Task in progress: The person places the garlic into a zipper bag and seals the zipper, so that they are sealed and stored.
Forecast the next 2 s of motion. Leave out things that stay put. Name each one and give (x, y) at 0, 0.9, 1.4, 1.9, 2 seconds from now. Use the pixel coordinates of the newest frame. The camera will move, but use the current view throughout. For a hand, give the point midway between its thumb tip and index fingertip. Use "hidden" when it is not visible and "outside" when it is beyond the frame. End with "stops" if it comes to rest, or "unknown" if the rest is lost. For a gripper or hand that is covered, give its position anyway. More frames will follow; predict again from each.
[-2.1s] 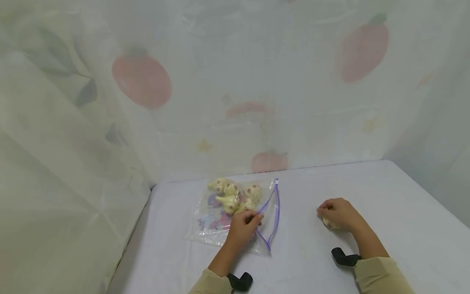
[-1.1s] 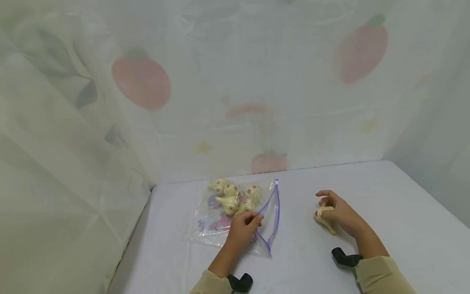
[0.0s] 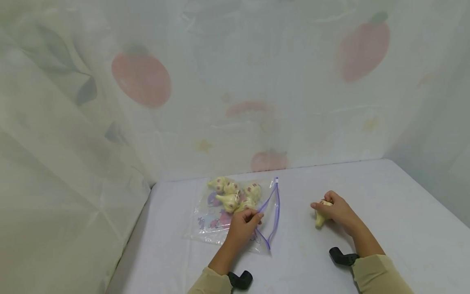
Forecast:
garlic bulb: (323, 212) (310, 208) (306, 207) stops
right hand: (316, 205) (312, 211) (302, 203) (300, 207) (300, 208)

